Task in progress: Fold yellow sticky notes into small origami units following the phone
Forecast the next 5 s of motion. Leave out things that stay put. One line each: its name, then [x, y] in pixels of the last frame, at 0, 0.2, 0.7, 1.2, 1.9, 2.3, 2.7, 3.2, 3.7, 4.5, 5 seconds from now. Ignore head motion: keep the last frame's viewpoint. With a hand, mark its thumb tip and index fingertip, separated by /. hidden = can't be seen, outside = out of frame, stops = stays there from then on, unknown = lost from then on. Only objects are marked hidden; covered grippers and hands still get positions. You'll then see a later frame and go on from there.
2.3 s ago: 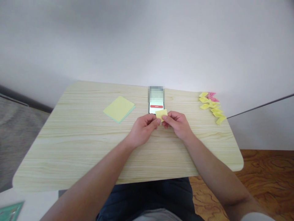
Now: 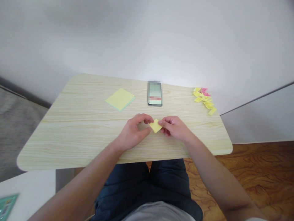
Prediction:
left hand: [151, 128]/[153, 123] [152, 128]/[153, 124] [151, 129]/[154, 131] [152, 129]/[154, 130] [152, 128]/[152, 129] [152, 127]/[151, 127] [151, 127]/[150, 127] [151, 126]/[152, 124] [152, 126]/[154, 125] [152, 131]/[156, 122] [151, 129]/[155, 122]
right hand: [158, 122]/[160, 129] [158, 121]/[161, 129] [158, 126]/[163, 128] [158, 126]/[157, 127] [162, 129]/[159, 129] [161, 127]/[162, 128] [161, 125]/[163, 128] [160, 125]/[162, 127] [163, 126]/[161, 125] [161, 128]/[158, 123] [162, 129]/[158, 123]

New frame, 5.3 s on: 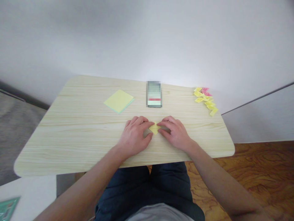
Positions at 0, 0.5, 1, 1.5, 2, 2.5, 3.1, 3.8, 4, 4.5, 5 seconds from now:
small folded yellow paper: [155, 128] [154, 127] [154, 126] [154, 125] [152, 117] [154, 110] [153, 111] [152, 113] [152, 113] [152, 114] [154, 110]
left hand: [150, 133]/[155, 125] [151, 129]/[154, 124] [151, 126]/[153, 123] [151, 124]/[152, 125] [151, 119]/[151, 117] [153, 109]/[151, 108] [151, 110]/[149, 108] [147, 110]/[148, 110] [147, 111]/[147, 111] [151, 109]/[150, 112] [150, 111]/[149, 115]
right hand: [160, 131]/[157, 126] [158, 127]/[156, 123] [157, 126]/[156, 122] [161, 127]/[155, 121] [154, 119]/[154, 119] [152, 110]/[155, 110] [156, 110]/[159, 109] [158, 112]/[158, 111] [158, 112]/[158, 112] [158, 113]/[156, 114] [158, 111]/[157, 101]

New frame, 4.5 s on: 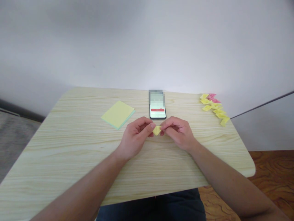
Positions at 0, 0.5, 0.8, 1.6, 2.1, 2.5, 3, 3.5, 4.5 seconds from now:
right hand: [165, 129]/[162, 130] [165, 127]/[163, 116] [161, 127]/[160, 125] [162, 125]/[161, 124] [162, 126]/[161, 126] stops

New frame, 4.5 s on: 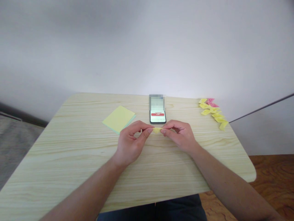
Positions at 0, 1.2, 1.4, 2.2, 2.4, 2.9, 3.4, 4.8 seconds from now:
left hand: [152, 130]/[153, 130] [153, 133]/[152, 135] [153, 134]/[154, 137] [153, 134]/[152, 138] [154, 134]/[153, 138] [154, 134]/[157, 134] [154, 133]/[155, 132] [156, 136]/[161, 133]

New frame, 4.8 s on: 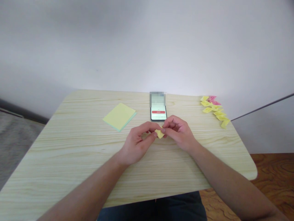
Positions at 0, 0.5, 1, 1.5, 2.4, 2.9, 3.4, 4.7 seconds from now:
left hand: [157, 134]/[162, 130] [156, 131]/[156, 132] [157, 131]/[158, 131] [156, 131]/[157, 131] [153, 131]/[155, 132] [151, 132]/[156, 131] [153, 133]/[159, 132] [156, 129]/[158, 129]
right hand: [161, 130]/[165, 128] [162, 132]/[160, 129] [162, 131]/[160, 130] [161, 132]/[159, 131] [161, 133]/[159, 132] [165, 132]/[160, 132] [163, 128]/[162, 127] [163, 129]/[160, 127]

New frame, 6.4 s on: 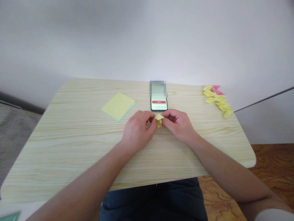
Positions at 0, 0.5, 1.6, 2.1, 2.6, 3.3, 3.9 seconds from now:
small folded yellow paper: [159, 120] [159, 120] [160, 119] [159, 118] [160, 119] [164, 123] [161, 122]
left hand: [155, 121]/[156, 120] [156, 121]/[155, 121] [157, 120]/[156, 122] [155, 117]/[155, 117] [159, 124]/[159, 117] [161, 124]/[163, 119] [160, 123]/[158, 124]
right hand: [161, 120]/[160, 119] [161, 120]/[161, 120] [158, 121]/[160, 116] [158, 123]/[160, 115] [162, 117]/[163, 118] [162, 120]/[163, 117] [163, 129]/[165, 122]

